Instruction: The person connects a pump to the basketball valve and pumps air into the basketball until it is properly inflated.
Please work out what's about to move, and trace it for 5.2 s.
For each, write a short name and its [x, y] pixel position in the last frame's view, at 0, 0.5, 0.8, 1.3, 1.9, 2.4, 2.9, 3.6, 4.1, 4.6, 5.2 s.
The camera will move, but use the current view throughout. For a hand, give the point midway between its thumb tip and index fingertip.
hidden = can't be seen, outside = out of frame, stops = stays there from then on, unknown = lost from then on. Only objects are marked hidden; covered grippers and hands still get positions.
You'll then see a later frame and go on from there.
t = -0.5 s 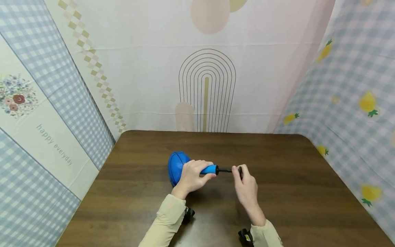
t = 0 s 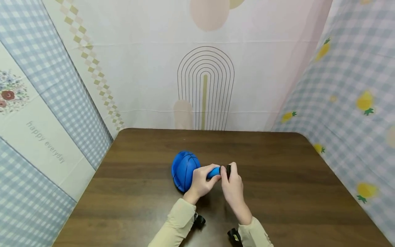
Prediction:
small blue basketball: [185, 171] [177, 167] [177, 171] [169, 169] [170, 171] [177, 173] [178, 174] [177, 174] [178, 173] [175, 173] [173, 173]
blue hand pump with black plunger: [214, 172] [210, 166] [213, 168] [206, 164] [208, 164] [217, 169] [217, 168] [217, 170] [218, 166] [214, 165] [212, 164]
left hand: [222, 171] [216, 167] [220, 169] [211, 165] [214, 165] [223, 169] [223, 169] [222, 170] [223, 167] [220, 167] [218, 165]
right hand: [227, 169] [241, 164] [230, 167] [242, 163] [236, 162] [230, 166] [233, 166] [229, 168] [233, 164] [243, 165] [240, 163]

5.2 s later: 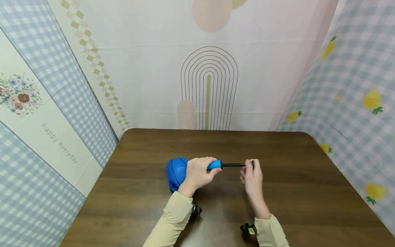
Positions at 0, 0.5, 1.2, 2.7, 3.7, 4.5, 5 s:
small blue basketball: [177, 173] [177, 172] [176, 173] [185, 175] [186, 174] [185, 176] [181, 174]
blue hand pump with black plunger: [215, 165] [215, 164] [215, 166] [225, 168] [226, 170] [218, 172] [219, 169]
left hand: [221, 166] [222, 165] [221, 167] [230, 168] [232, 171] [226, 172] [225, 169]
right hand: [244, 163] [246, 163] [248, 166] [243, 167] [240, 169] [231, 170] [240, 167]

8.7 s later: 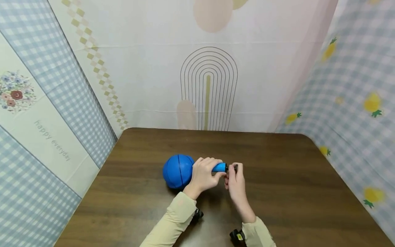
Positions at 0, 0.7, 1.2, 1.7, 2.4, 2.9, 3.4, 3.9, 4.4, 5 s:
blue hand pump with black plunger: [220, 167] [218, 167] [218, 168] [210, 165] [212, 167] [213, 169] [219, 170] [220, 170] [212, 165] [221, 176]
left hand: [225, 167] [223, 167] [223, 167] [216, 166] [218, 167] [219, 169] [224, 169] [225, 170] [219, 166] [225, 176]
right hand: [233, 166] [233, 165] [236, 165] [241, 165] [241, 167] [240, 171] [233, 168] [238, 170] [244, 169] [240, 178]

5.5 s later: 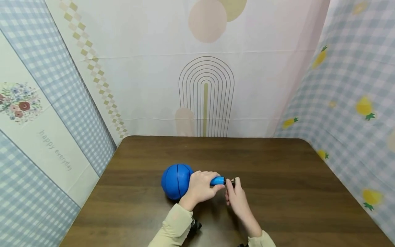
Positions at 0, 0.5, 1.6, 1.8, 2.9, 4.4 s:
small blue basketball: [177, 181] [170, 180] [175, 179] [175, 182] [169, 180] [171, 180]
blue hand pump with black plunger: [218, 180] [210, 177] [216, 180] [215, 179] [208, 175] [210, 176]
left hand: [223, 181] [215, 178] [220, 180] [220, 179] [214, 175] [216, 175]
right hand: [230, 183] [244, 181] [226, 183] [230, 181] [238, 179] [242, 175]

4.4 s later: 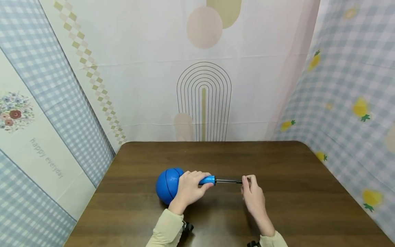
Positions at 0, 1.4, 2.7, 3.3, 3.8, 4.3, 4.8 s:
blue hand pump with black plunger: [209, 180] [215, 188] [214, 186] [203, 182] [212, 183] [215, 181] [201, 177]
left hand: [215, 179] [219, 187] [219, 184] [211, 182] [217, 184] [220, 180] [210, 177]
right hand: [241, 178] [227, 187] [224, 188] [233, 186] [224, 186] [227, 181] [234, 181]

